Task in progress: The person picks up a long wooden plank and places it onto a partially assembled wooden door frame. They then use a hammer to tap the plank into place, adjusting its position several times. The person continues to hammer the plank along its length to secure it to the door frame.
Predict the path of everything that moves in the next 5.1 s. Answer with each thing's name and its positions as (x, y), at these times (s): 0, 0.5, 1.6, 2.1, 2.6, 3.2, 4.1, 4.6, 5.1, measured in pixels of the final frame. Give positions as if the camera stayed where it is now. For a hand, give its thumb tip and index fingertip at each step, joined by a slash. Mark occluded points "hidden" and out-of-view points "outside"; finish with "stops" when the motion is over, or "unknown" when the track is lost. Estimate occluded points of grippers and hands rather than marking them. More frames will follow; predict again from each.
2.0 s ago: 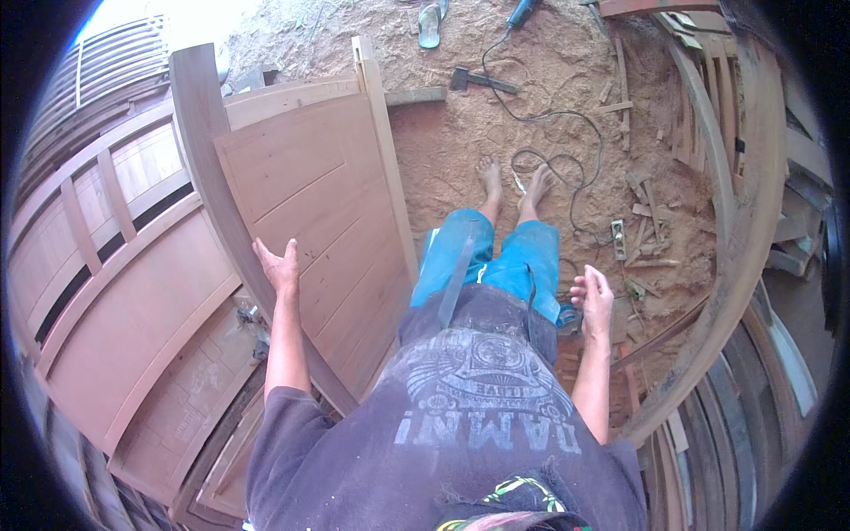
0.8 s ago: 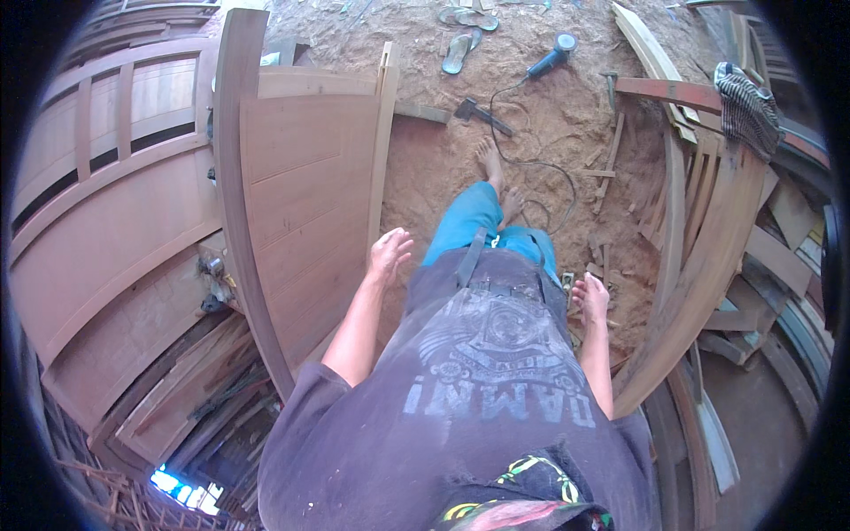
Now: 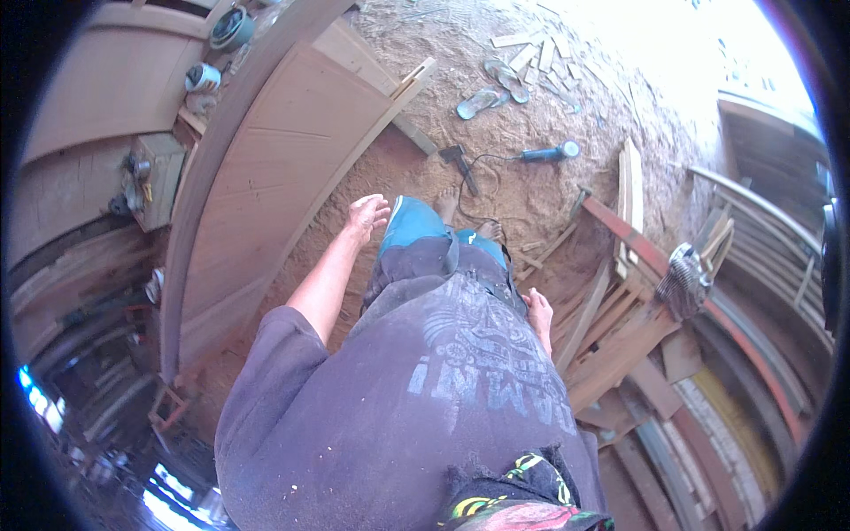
left hand: (380, 196)/(381, 195) (405, 226)/(405, 225) (397, 191)/(399, 188) (537, 176)/(639, 171) unknown
right hand: (533, 287)/(527, 288) (576, 254)/(572, 256) (540, 260)/(533, 261) (529, 273)/(521, 275) (534, 261)/(529, 264) (656, 198)/(647, 198) (714, 143)/(706, 143) (758, 193)/(753, 192) (808, 244)/(802, 258)

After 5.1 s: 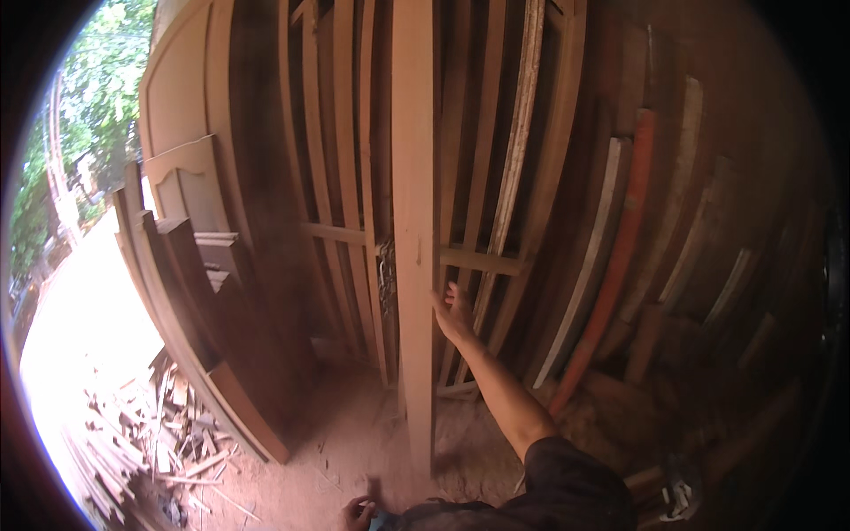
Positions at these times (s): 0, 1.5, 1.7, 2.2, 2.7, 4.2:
long wooden plank: (416, 186) (687, 437) outside hidden hidden outside
left hand: (371, 504)/(368, 495) (459, 488)/(472, 478) (454, 507)/(473, 497) outside outside unknown
right hand: (431, 293)/(449, 284) (569, 521)/(583, 498) outside outside unknown

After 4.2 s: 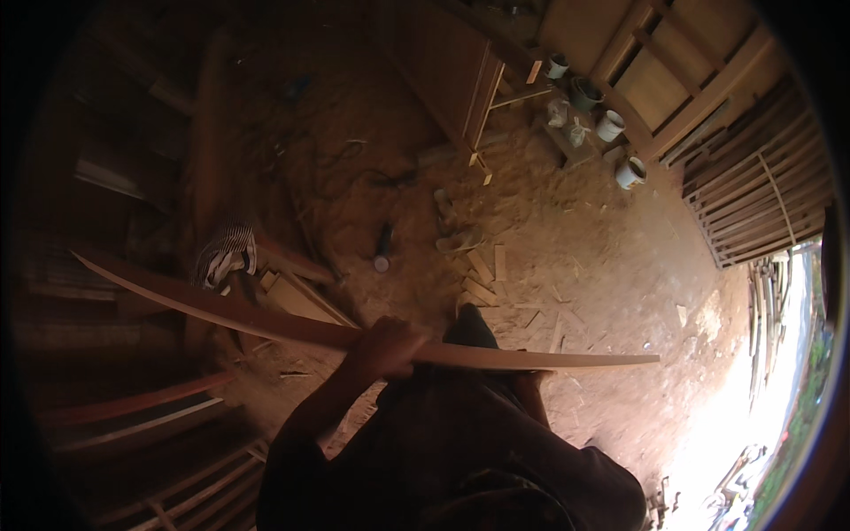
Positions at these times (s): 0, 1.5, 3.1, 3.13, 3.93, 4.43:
long wooden plank: (392, 348) (363, 126) (371, 35) (373, 37) (367, 43) (361, 43)
partially assembled wooden door panel: (436, 66) (436, 66) (436, 66) (436, 66) (436, 66) (419, 53)
left hand: (403, 364)/(409, 348) (355, 87)/(370, 87) (354, 24)/(364, 27) (353, 26)/(364, 29) (414, 15)/(425, 7) (418, 16)/(422, 14)
right hand: (558, 358)/(532, 339) (465, 201)/(477, 214) (385, 47)/(388, 48) (382, 48)/(387, 49) (363, 44)/(368, 47) (357, 44)/(362, 45)

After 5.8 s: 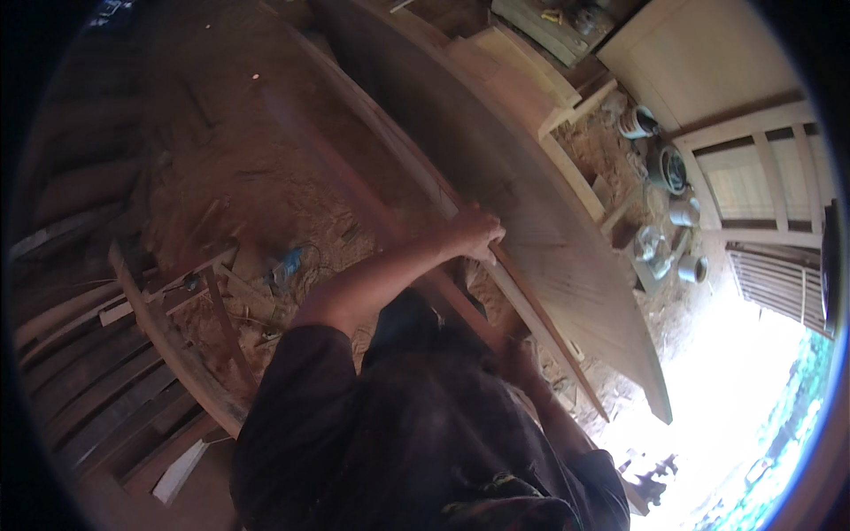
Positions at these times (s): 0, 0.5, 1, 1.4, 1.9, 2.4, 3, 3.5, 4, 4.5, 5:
long wooden plank: (445, 292) (428, 249) (407, 212) (394, 174) (371, 165) (362, 132) (382, 108) (385, 106) (385, 98) (364, 98) (375, 96)
partially assembled wooden door panel: (445, 212) (439, 187) (417, 165) (380, 142) (380, 142) (386, 152) (393, 165) (398, 167) (396, 164) (358, 164) (363, 163)
left hand: (494, 264)/(492, 240) (492, 235)/(478, 212) (488, 213)/(469, 198) (478, 205)/(460, 196) (306, 148)/(324, 152) (302, 123)/(325, 123) (365, 125)/(365, 125) (375, 120)/(368, 117) (366, 112)/(375, 113) (327, 67)/(334, 77) (345, 67)/(348, 82)
right hand: (488, 356)/(500, 351) (485, 319)/(500, 307) (472, 286)/(485, 281) (464, 267)/(483, 250) (443, 258)/(467, 246) (447, 244)/(474, 228) (451, 221)/(486, 213) (448, 205)/(478, 195) (463, 221)/(491, 207) (456, 218)/(489, 198) (470, 232)/(503, 213)

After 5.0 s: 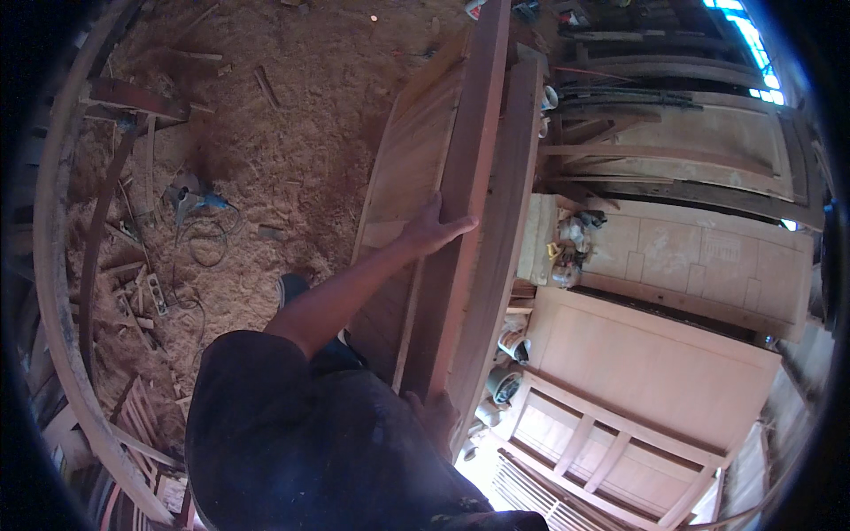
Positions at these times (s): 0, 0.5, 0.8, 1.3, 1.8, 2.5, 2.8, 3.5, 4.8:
long wooden plank: (450, 252) (443, 252) (448, 255) (447, 256) (451, 256) (451, 243) (443, 251) (408, 276) (341, 384)
partially assembled wooden door panel: (385, 276) (381, 275) (389, 273) (391, 277) (384, 272) (391, 258) (391, 258) (388, 280) (356, 362)
left hand: (473, 222)/(440, 194) (467, 222)/(441, 197) (469, 231)/(441, 204) (466, 229)/(434, 200) (477, 222)/(447, 192) (513, 191)/(512, 150) (500, 178)/(505, 140) (463, 158)/(449, 146) (447, 99)/(433, 98)
right hand: (408, 396)/(431, 396) (402, 389)/(426, 389) (402, 386)/(429, 382) (402, 389)/(424, 386) (410, 405)/(439, 407) (407, 399)/(433, 397) (399, 391)/(430, 385) (387, 399)/(404, 391) (356, 438)/(363, 435)

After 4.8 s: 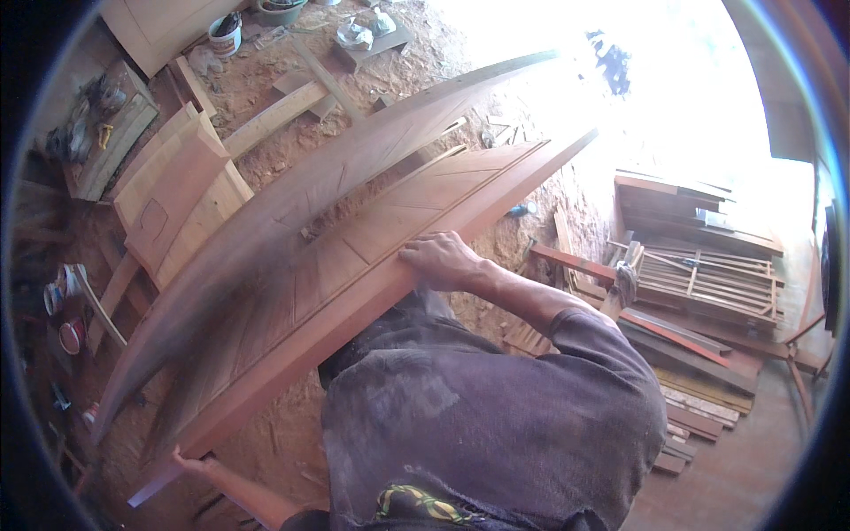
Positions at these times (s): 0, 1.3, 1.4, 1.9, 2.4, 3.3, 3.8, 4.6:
long wooden plank: (372, 299) (244, 381) (237, 383) (165, 378) (120, 328) (125, 322) (137, 316) (131, 384)
partially assembled wooden door panel: (345, 259) (272, 323) (261, 321) (195, 367) (195, 367) (187, 365) (190, 354) (184, 352)
left hand: (171, 445)/(176, 437) (179, 421)/(180, 419) (177, 418)/(178, 416) (158, 391)/(178, 401) (139, 441)/(143, 444) (122, 440)/(121, 428) (118, 428)/(118, 420) (120, 424)/(119, 416)
right hand: (419, 268)/(411, 258) (372, 281)/(341, 274) (323, 322)/(290, 317) (221, 357)/(199, 324) (201, 340)/(173, 312) (199, 349)/(175, 320) (198, 344)/(176, 316) (155, 395)/(128, 376)

